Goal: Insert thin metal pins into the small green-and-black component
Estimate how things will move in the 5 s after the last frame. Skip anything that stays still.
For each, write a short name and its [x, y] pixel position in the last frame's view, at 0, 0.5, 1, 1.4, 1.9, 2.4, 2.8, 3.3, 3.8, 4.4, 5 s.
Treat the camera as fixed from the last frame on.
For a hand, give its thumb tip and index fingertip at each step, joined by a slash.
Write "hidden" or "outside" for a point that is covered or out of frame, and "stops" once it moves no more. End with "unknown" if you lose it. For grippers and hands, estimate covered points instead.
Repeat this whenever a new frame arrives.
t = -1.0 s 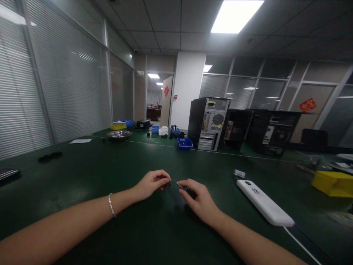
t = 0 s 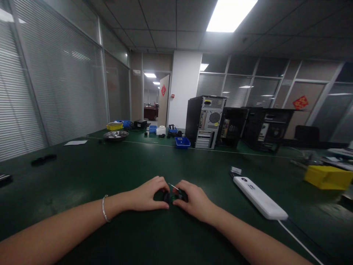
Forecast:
small green-and-black component: [164, 197] [170, 185] [171, 190] [170, 193] [172, 194] [151, 164] [165, 179] [168, 183] [170, 192] [166, 184] [165, 183]
small screwdriver with dark green handle: [179, 193] [186, 187] [185, 191] [184, 193] [184, 191] [187, 188] [185, 190] [182, 191] stops
left hand: [168, 210]/[171, 196] [169, 187]/[173, 181] [171, 184]/[174, 189] [171, 184]/[174, 192] [173, 195]/[178, 193] [151, 165]/[154, 161] [165, 180]/[169, 175] [167, 182]/[172, 179] [168, 192]/[174, 179] [167, 181]/[170, 173] [169, 186]/[169, 179]
right hand: [176, 204]/[174, 195] [181, 189]/[178, 189] [180, 193]/[176, 189] [178, 194]/[172, 193] [176, 193]/[173, 186] [181, 189]/[176, 183] [179, 193]/[175, 188] [179, 195]/[173, 185] [178, 194]/[170, 184] stops

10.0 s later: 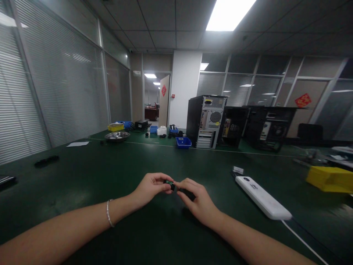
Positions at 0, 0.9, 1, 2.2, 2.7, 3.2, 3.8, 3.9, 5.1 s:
small green-and-black component: [170, 185] [168, 196] [167, 196] [170, 196] [169, 198] [171, 194] [169, 194] [169, 195] [167, 185]
left hand: [173, 188]/[173, 181] [172, 206]/[174, 193] [172, 207]/[174, 190] [165, 195]/[173, 199] [165, 199]/[173, 199] [167, 194]/[173, 197] [170, 199]/[173, 196] [171, 198]/[173, 197] [170, 187]/[173, 182]

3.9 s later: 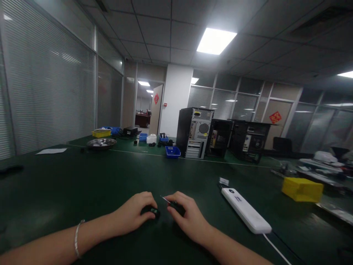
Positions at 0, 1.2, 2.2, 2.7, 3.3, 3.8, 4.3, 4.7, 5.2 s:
small green-and-black component: [154, 212] [153, 200] [153, 202] [153, 200] [153, 195] [155, 208] [154, 198] [153, 200] [155, 201]
small screwdriver with dark green handle: [174, 205] [170, 208] [170, 212] [170, 210] [169, 207] [167, 213] [171, 209] stops
left hand: [156, 216]/[158, 214] [156, 203]/[160, 197] [157, 206]/[160, 200] [157, 205]/[161, 197] [157, 196]/[159, 190] [159, 211]/[163, 198] [156, 202]/[159, 194] stops
right hand: [170, 208]/[163, 202] [168, 211]/[158, 198] [165, 213]/[157, 201] [164, 212]/[157, 199] [164, 210]/[157, 196] [161, 217]/[154, 203] [167, 212]/[158, 200] stops

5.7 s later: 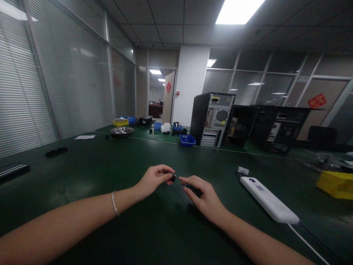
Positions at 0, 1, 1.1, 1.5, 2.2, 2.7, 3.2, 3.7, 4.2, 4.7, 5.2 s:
small green-and-black component: [172, 177] [173, 193] [173, 193] [170, 190] [176, 182] [177, 185] [178, 183] [168, 169] [143, 150] [164, 171] [170, 178]
small screwdriver with dark green handle: [191, 188] [185, 188] [184, 189] [185, 189] [193, 183] [190, 185] stops
left hand: [173, 176]/[175, 174] [178, 207]/[174, 193] [178, 207]/[176, 193] [172, 200]/[175, 186] [177, 195]/[179, 178] [179, 196]/[179, 180] [181, 186]/[179, 181] [170, 167]/[172, 164] [145, 147]/[148, 146] [166, 165]/[172, 165] [174, 182]/[178, 178]
right hand: [185, 188]/[178, 178] [182, 196]/[179, 188] [181, 197]/[179, 189] [180, 198]/[178, 188] [184, 185]/[186, 181] [181, 188]/[183, 185] [181, 190]/[180, 186] [187, 190]/[183, 186] [188, 190]/[183, 188] [187, 189]/[184, 187] [185, 189]/[179, 181]

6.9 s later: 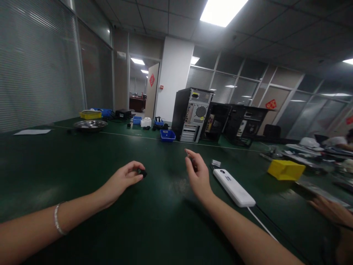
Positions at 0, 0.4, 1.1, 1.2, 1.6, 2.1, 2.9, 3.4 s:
small green-and-black component: [142, 173] [141, 174] [143, 183] [142, 186] [145, 192] [147, 191] [147, 189] [147, 197]
small screwdriver with dark green handle: [193, 162] [183, 168] [175, 182] [174, 182] [167, 186] [166, 194] [166, 192] [169, 187]
left hand: [142, 175]/[144, 169] [142, 175]/[144, 167] [143, 178]/[150, 179] [146, 178]/[151, 181] [150, 201]/[156, 191] [151, 196]/[154, 189] [150, 192]/[157, 187] [148, 195]/[157, 197]
right hand: [186, 162]/[182, 151] [180, 168]/[174, 157] [171, 185]/[162, 175] [171, 185]/[162, 175] [165, 190]/[156, 182] [164, 198]/[153, 192] [160, 194]/[151, 188] [163, 189]/[156, 184]

